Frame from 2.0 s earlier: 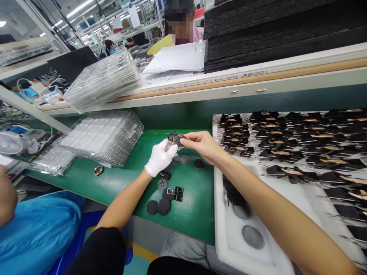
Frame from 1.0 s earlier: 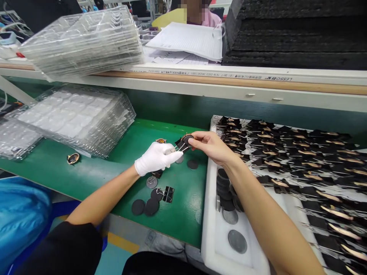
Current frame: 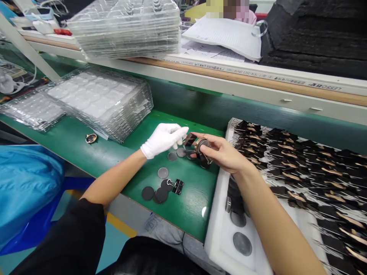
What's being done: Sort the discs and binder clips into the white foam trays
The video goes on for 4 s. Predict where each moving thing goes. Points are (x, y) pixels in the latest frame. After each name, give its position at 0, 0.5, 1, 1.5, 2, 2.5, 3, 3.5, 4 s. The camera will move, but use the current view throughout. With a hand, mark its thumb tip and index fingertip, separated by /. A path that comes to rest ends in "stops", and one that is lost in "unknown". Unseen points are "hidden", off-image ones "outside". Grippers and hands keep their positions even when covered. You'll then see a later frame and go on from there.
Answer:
gold watch case with dark discs: (202, 147) (206, 138) (210, 132) (204, 142) (205, 151) (206, 156) (216, 150) (214, 160) (216, 155)
black binder clip: (202, 158) (203, 152) (207, 145) (206, 157) (207, 164) (210, 166) (218, 161) (226, 158) (225, 151)
black binder clip: (189, 140) (188, 183) (192, 211) (194, 140) (194, 148) (195, 151) (199, 151) (204, 163) (204, 159)
left hand: (189, 131)/(181, 142) (196, 140)/(185, 152) (196, 215)/(189, 200) (193, 138)/(185, 149) (197, 151)/(180, 155) (196, 160)/(179, 159) (195, 158)/(178, 158) (199, 170)/(180, 166) (200, 150)/(193, 164)
right hand: (198, 145)/(195, 145) (196, 141)/(198, 140) (202, 134)/(203, 135) (201, 146)/(199, 147) (200, 156)/(199, 156) (200, 163)/(198, 160) (208, 156)/(209, 154) (212, 171)/(211, 168) (214, 156)/(211, 157)

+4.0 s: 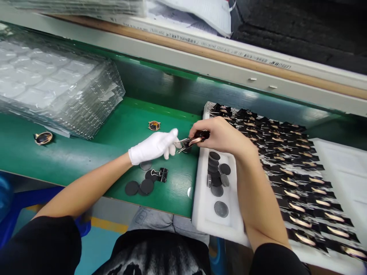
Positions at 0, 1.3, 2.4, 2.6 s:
gold watch case with dark discs: (196, 140) (293, 220) stops
left hand: (181, 136)/(175, 152) (261, 172)/(246, 166) outside outside
right hand: (194, 140)/(192, 142) outside (290, 265)/(315, 269) (283, 253)/(306, 261)

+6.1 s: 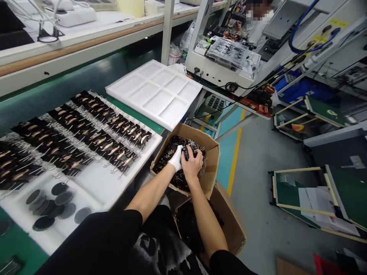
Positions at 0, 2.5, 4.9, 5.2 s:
handful of black binder clips: (189, 151) outside outside outside
left hand: (182, 144)/(191, 150) outside (37, 264)/(59, 226) (61, 239)/(76, 213)
right hand: (185, 152)/(188, 146) outside (162, 180)/(164, 164) (162, 176)/(165, 167)

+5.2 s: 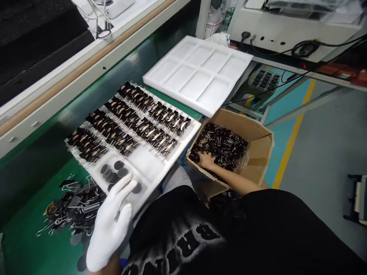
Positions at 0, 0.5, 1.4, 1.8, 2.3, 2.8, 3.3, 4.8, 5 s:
handful of black binder clips: (197, 157) (201, 156) (244, 137) (127, 159) (62, 217) (64, 212) (84, 215) (80, 220) (80, 220)
left hand: (129, 201)/(136, 183) (119, 209)/(128, 192) (118, 210)/(125, 194) (85, 246)/(80, 216) (84, 219)/(40, 228) (95, 220)/(81, 210) (88, 223)/(66, 217) (32, 250)/(35, 234) (44, 217)/(45, 213)
right hand: (195, 163)/(198, 154) (200, 156)/(201, 153) (239, 139)/(238, 128) (126, 163)/(125, 142) (71, 216)/(46, 211) (90, 217)/(48, 209) (111, 223)/(77, 208) (82, 172)/(86, 171) (85, 179)/(88, 176)

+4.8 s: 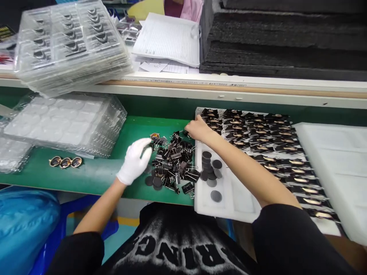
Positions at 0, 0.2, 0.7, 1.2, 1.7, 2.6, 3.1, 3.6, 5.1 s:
gold watch case: (155, 137) (154, 136) (153, 134) (151, 133) (152, 134) (175, 131) (199, 133) (213, 139) (206, 150)
dark grey disc: hidden hidden (207, 154) (212, 150) (197, 148) (188, 133) (202, 132) (213, 138) (208, 149)
left hand: (149, 149)/(151, 140) (156, 134)/(153, 130) (152, 132)/(150, 133) (148, 131)/(147, 131) (151, 133)/(149, 134) (171, 126)/(170, 126) (197, 135)/(194, 133) (186, 130)/(178, 129) (194, 154)/(179, 152)
right hand: (192, 132)/(190, 133) (189, 139)/(189, 138) (214, 151)/(212, 154) (215, 150)/(213, 155) (202, 144)/(203, 153) (190, 131)/(186, 133) (203, 137)/(201, 132) (216, 137)/(212, 134) (206, 155)/(200, 151)

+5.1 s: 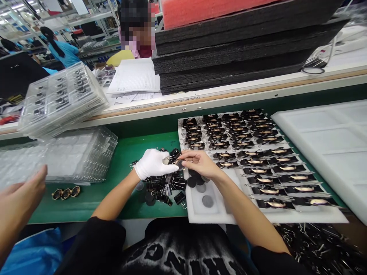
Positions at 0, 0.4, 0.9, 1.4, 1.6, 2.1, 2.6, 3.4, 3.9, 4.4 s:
gold watch case: (181, 159) (186, 157) (189, 159) (194, 152) (193, 152) (184, 163) (186, 160) (191, 150) (192, 151) (210, 167)
dark grey disc: (182, 157) (187, 156) (190, 158) (194, 152) (193, 152) (185, 164) (186, 161) (191, 150) (192, 151) (210, 167)
black binder clip: (173, 159) (176, 157) (181, 163) (200, 146) (197, 146) (190, 157) (192, 159) (198, 146) (198, 148) (221, 168)
black binder clip: hidden hidden hidden hidden (161, 152) (177, 159) (179, 161) (183, 155) (184, 154) (201, 165)
left hand: (176, 165)/(162, 165) (174, 163)/(160, 165) (176, 169)/(163, 170) (160, 144)/(151, 150) (161, 147)/(151, 153) (173, 158)/(164, 167) (180, 164)/(168, 167) (180, 157)/(179, 161) (180, 159)/(178, 162) (206, 162)/(206, 162)
right hand: (180, 164)/(177, 160) (187, 158)/(184, 156) (186, 161)/(181, 157) (194, 150)/(194, 145) (192, 150)/(193, 149) (186, 164)/(178, 151) (183, 170)/(178, 160) (190, 148)/(192, 144) (188, 150)/(190, 146) (224, 173)/(224, 154)

